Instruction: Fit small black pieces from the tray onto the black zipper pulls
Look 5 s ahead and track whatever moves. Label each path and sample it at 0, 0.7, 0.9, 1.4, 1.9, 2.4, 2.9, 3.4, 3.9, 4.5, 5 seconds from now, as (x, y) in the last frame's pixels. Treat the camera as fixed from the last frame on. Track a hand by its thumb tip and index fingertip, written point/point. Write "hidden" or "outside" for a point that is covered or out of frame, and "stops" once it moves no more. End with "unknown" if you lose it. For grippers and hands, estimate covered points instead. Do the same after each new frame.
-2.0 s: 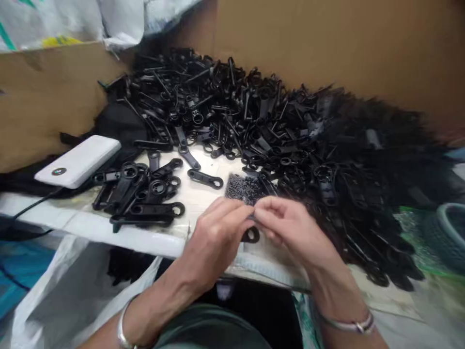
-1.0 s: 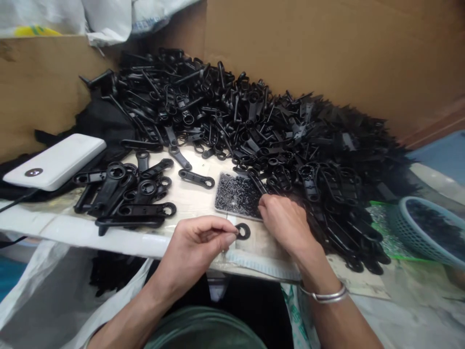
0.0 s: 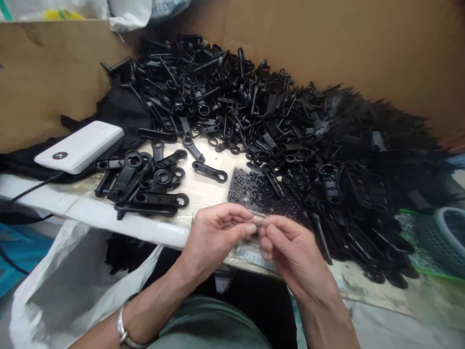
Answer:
tiny black pin piece: (258, 223) (255, 222) (261, 227) (268, 228) (265, 229) (261, 234) (263, 238) (263, 240) (262, 242) (270, 245) (259, 236)
left hand: (259, 227)/(256, 218) (260, 227)/(258, 222) (261, 229)/(258, 222) (266, 230)/(264, 223) (265, 231)/(266, 225) (259, 236)/(263, 235) (261, 241)/(263, 239) (260, 243)/(265, 245) (249, 242)/(265, 255) (240, 243)/(254, 230) (238, 245)/(250, 238)
right hand: (264, 225)/(260, 223) (257, 228)/(258, 221) (270, 228)/(268, 224) (277, 231)/(275, 225) (268, 232)/(273, 221) (267, 238)/(264, 235) (266, 242)/(266, 242) (266, 244)/(264, 242) (267, 247)/(260, 245) (272, 246)/(270, 252) (265, 241)/(261, 245)

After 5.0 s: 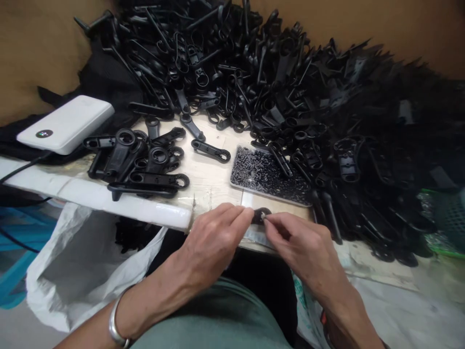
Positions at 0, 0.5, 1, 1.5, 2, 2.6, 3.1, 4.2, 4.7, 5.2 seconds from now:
black plastic pull with ring end: (251, 215) (249, 215) (247, 216) (247, 217) (254, 213) (263, 220) (260, 215) (265, 196) (430, 152) (376, 160)
left hand: (242, 225)/(254, 219) (241, 224)/(251, 222) (242, 224)/(254, 226) (245, 227)/(248, 235) (238, 227)/(254, 227) (247, 232)/(269, 229) (251, 235)/(261, 227) (236, 215)/(275, 203) (169, 189)/(178, 174) (170, 170)/(170, 175)
right hand: (270, 222)/(266, 226) (263, 225)/(264, 237) (264, 219)/(267, 236) (276, 227)/(265, 234) (289, 215)/(288, 227) (286, 222)/(277, 208) (279, 224)/(277, 201) (281, 196)/(275, 174) (461, 123)/(443, 109) (396, 135)/(385, 127)

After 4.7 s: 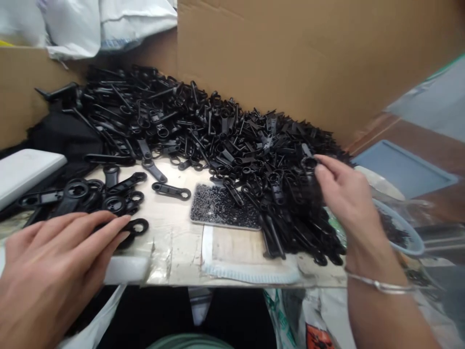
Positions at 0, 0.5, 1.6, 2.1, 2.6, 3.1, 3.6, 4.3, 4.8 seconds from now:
black plastic pull with ring end: (310, 184) (289, 190) hidden hidden hidden hidden hidden hidden hidden
black plastic pull with ring end: (171, 191) (171, 191) (193, 237) (211, 251) (216, 254) (219, 262) (215, 259) (214, 257) (215, 261)
left hand: (123, 241)/(134, 223) (126, 221)/(127, 224) (173, 255)/(182, 240) (199, 266)/(205, 262) (201, 269)/(209, 264) (204, 273)/(211, 268) (202, 270)/(208, 268) (202, 268)/(206, 264) (205, 271)/(209, 267)
right hand: (313, 168)/(309, 158) (292, 174)/(289, 168) (205, 244)/(191, 222) (227, 257)/(227, 232) (222, 254)/(221, 240) (224, 268)/(214, 255) (227, 263)/(215, 250) (232, 255)/(225, 242) (222, 260)/(218, 249)

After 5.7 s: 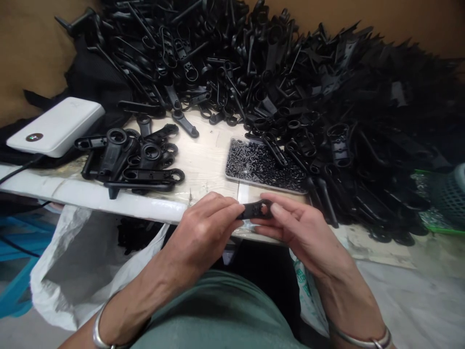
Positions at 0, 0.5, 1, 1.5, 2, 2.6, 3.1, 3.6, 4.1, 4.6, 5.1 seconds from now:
black plastic pull with ring end: (250, 210) (238, 204) stops
left hand: (242, 219)/(246, 216) (228, 211)/(237, 210) (209, 180)/(218, 182) (253, 151)/(252, 164) (251, 153)/(251, 162) (253, 162)/(251, 154) (256, 165)/(264, 151) (255, 164)/(266, 157) (253, 161)/(264, 146) (246, 161)/(256, 145) (236, 170)/(235, 150)
right hand: (270, 203)/(260, 195) (283, 192)/(279, 188) (267, 167)/(266, 176) (278, 168)/(270, 170) (279, 167)/(275, 167) (263, 167)/(265, 163) (261, 165)/(262, 163) (261, 164)/(261, 163) (270, 160)/(272, 155) (276, 174)/(269, 173) (275, 174)/(270, 178)

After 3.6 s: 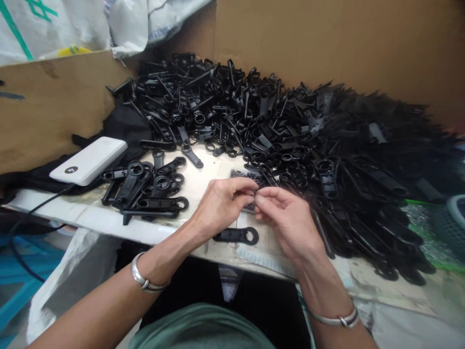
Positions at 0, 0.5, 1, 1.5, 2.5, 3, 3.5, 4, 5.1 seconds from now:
tiny black pin piece: hidden hidden hidden hidden (262, 208) (256, 217) (259, 216) (257, 214) (256, 218)
left hand: (251, 197)/(260, 190) (250, 194)/(259, 181) (243, 194)/(251, 181) (233, 203)/(233, 186) (252, 209)/(246, 191) (254, 213)/(249, 191) (257, 214)/(249, 191) (258, 213)/(245, 191) (256, 217)/(247, 198)
right hand: (256, 197)/(256, 195) (264, 194)/(266, 189) (273, 204)/(266, 203) (272, 204)/(268, 207) (265, 209)/(264, 207) (262, 222)/(259, 215) (265, 218)/(261, 211) (262, 216)/(261, 210) (259, 223)/(254, 220)

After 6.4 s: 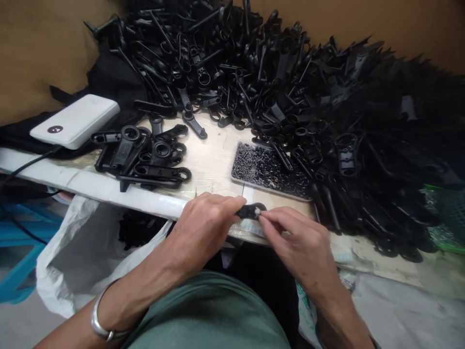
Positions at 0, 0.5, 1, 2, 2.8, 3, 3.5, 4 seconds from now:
left hand: (237, 215)/(246, 211) (234, 216)/(245, 215) (230, 218)/(249, 217) (232, 218)/(249, 216) (234, 220)/(247, 220) stops
right hand: (265, 219)/(260, 221) (256, 220)/(255, 230) (259, 214)/(254, 222) (258, 214)/(255, 213) (256, 215)/(254, 212) (257, 215)/(255, 214) (257, 215)/(256, 218) (255, 220)/(250, 214)

